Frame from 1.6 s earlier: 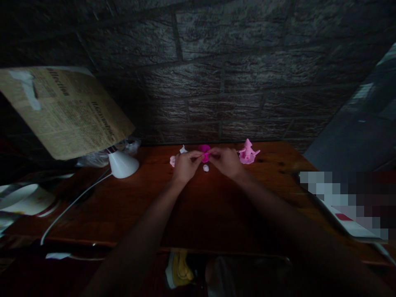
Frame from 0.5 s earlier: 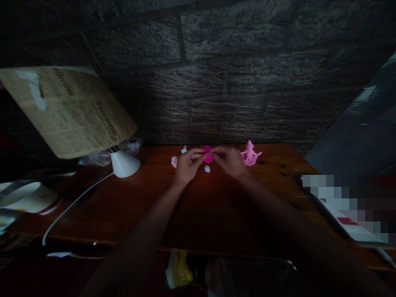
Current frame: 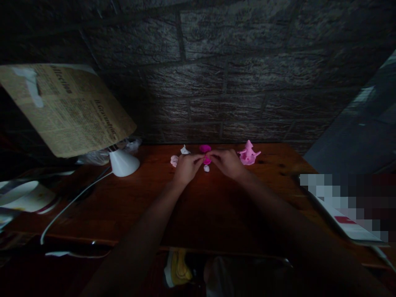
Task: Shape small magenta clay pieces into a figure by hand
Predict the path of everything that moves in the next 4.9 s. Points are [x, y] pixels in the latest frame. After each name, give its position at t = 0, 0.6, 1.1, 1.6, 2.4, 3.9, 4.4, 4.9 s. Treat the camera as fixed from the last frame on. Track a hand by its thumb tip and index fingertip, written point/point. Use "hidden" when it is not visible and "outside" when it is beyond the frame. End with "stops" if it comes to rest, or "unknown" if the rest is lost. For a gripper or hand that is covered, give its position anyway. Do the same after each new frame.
small magenta clay piece: [207, 160] [206, 157] [205, 156] [207, 157] [210, 151] [207, 150] [207, 153] [206, 153]
left hand: [204, 159]/[209, 158] [204, 156]/[208, 151] [203, 154]/[204, 154] [205, 154]/[207, 154] [210, 153]/[209, 148] [208, 156]/[208, 147] [208, 157]/[210, 152] [207, 157]/[210, 153]
right hand: [208, 157]/[202, 159] [207, 159]/[203, 159] [207, 156]/[202, 153] [208, 155]/[202, 154] [209, 154]/[204, 150] [205, 152]/[209, 145] [206, 154]/[204, 148] [205, 154]/[205, 148]

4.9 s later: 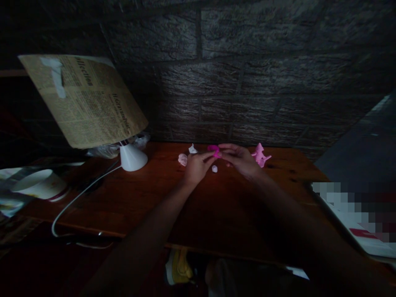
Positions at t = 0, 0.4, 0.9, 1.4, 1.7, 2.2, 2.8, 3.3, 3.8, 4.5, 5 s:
left hand: [217, 157]/[221, 153] [217, 151]/[217, 147] [216, 150]/[216, 147] [220, 153]/[221, 149] [222, 155]/[221, 149] [218, 159]/[221, 151] [216, 159]/[220, 156] [213, 160]/[220, 159] [216, 156]/[216, 161] [214, 158]/[218, 160] [213, 158]/[217, 157]
right hand: [217, 154]/[216, 148] [215, 159]/[214, 148] [215, 154]/[215, 151] [217, 153]/[218, 151] [217, 154]/[219, 152] [220, 157]/[214, 155] [220, 158]/[214, 160] [218, 160]/[211, 159] [221, 155]/[216, 154] [220, 156]/[215, 156] [221, 157]/[213, 157]

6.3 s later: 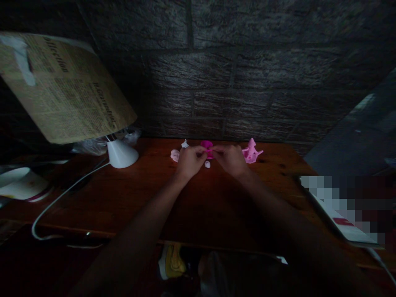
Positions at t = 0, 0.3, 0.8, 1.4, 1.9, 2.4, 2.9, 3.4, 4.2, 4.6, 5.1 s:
small magenta clay piece: [210, 153] [207, 150] [210, 152] [207, 154] [205, 153] [208, 153] [214, 151] [211, 150] [206, 144] [203, 144] [201, 142]
left hand: [206, 153]/[210, 152] [203, 150]/[208, 146] [208, 153]/[212, 153] [206, 153]/[211, 151] [203, 150]/[207, 149] [206, 151]/[212, 149] [212, 148]/[213, 146] [206, 147]/[207, 145] [203, 143]/[204, 143] [201, 143]/[201, 142] [199, 141]/[198, 141]
right hand: [212, 152]/[205, 152] [209, 154]/[206, 153] [214, 149]/[209, 150] [211, 154]/[204, 152] [206, 153]/[203, 155] [209, 154]/[204, 152] [212, 150]/[209, 149] [212, 149]/[209, 143] [212, 144]/[208, 141] [203, 157]/[201, 138] [208, 151]/[204, 142]

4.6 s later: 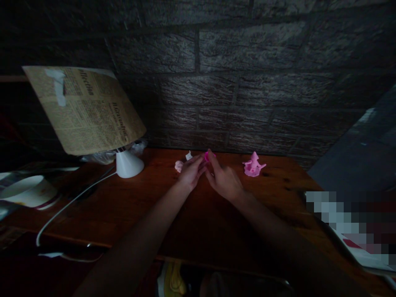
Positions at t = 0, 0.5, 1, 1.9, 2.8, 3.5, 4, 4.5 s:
small magenta clay piece: [207, 157] [205, 155] [211, 157] [209, 156] [210, 155] [211, 154] [212, 154] [215, 150]
left hand: [205, 156]/[205, 155] [203, 154]/[202, 154] [205, 155]/[204, 154] [199, 150]/[208, 152] [188, 147]/[206, 152] [194, 149]/[209, 148] [193, 149]/[206, 148] [191, 149]/[206, 144]
right hand: [206, 170]/[205, 151] [212, 164]/[208, 155] [203, 176]/[206, 157] [203, 176]/[203, 156] [205, 177]/[208, 153] [201, 176]/[206, 154] [201, 175]/[207, 154] [202, 171]/[208, 150]

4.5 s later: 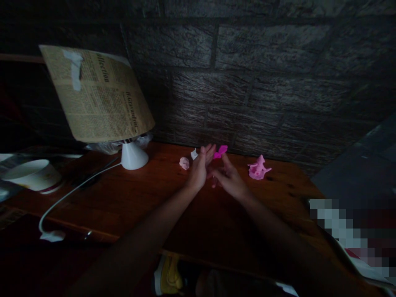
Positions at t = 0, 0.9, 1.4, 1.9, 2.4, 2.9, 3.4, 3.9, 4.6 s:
small magenta clay piece: [223, 149] [223, 148] [220, 151] [218, 156] [219, 155] [218, 154] [222, 159] stops
left hand: [200, 146]/[213, 142] [212, 152]/[220, 145] [218, 157]/[223, 147] [215, 152]/[216, 153] [216, 154]/[217, 152] [214, 154]/[216, 152] [218, 152]/[220, 153] [220, 158]/[220, 154] [219, 164]/[222, 156]
right hand: [208, 169]/[215, 149] [220, 161]/[215, 149] [215, 166]/[210, 154] [218, 163]/[214, 159] [220, 161]/[216, 161] [224, 155]/[224, 152] [225, 157]/[222, 154] [222, 160]/[221, 152] [221, 161]/[219, 155]

